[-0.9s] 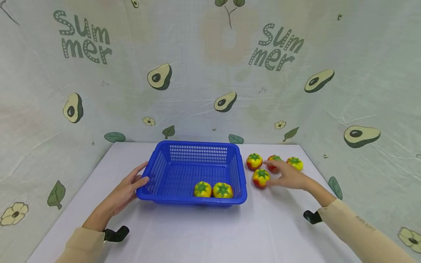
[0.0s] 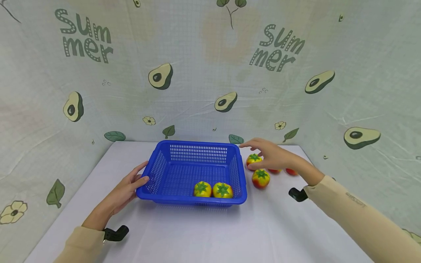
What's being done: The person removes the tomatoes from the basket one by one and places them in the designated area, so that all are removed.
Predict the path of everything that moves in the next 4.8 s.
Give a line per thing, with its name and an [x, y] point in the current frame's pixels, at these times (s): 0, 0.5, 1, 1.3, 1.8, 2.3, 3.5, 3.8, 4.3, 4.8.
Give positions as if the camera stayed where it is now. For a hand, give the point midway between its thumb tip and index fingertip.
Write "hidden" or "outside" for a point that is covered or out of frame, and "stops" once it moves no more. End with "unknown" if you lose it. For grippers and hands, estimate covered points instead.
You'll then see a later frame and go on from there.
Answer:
yellow-red toy tomato: [203, 191] [203, 191] [203, 191] [203, 191] [203, 191] [203, 191] [203, 179] [211, 168] [241, 154] [272, 162]
right hand: [246, 158] [223, 160] [209, 166] [203, 173] [199, 183] [197, 193] [200, 183] [209, 170] [240, 155] [272, 161]

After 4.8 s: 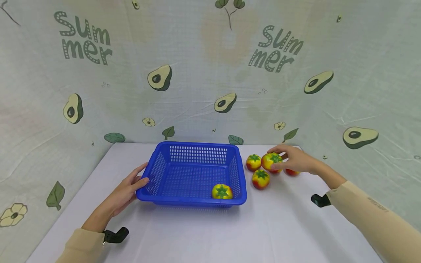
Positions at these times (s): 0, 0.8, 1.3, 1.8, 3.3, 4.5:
yellow-red toy tomato: [271, 162] [283, 174] [282, 178] stops
right hand: [272, 161] [284, 174] [284, 177] [285, 180] [288, 173] [246, 156]

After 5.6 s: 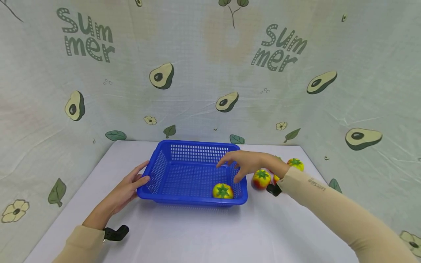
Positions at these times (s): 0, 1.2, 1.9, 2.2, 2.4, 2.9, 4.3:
yellow-red toy tomato: [222, 192] [221, 192] [220, 189] [222, 180] [225, 171] [246, 157] [310, 173]
right hand: [225, 177] [220, 195] [218, 193] [220, 183] [223, 174] [245, 158] [312, 173]

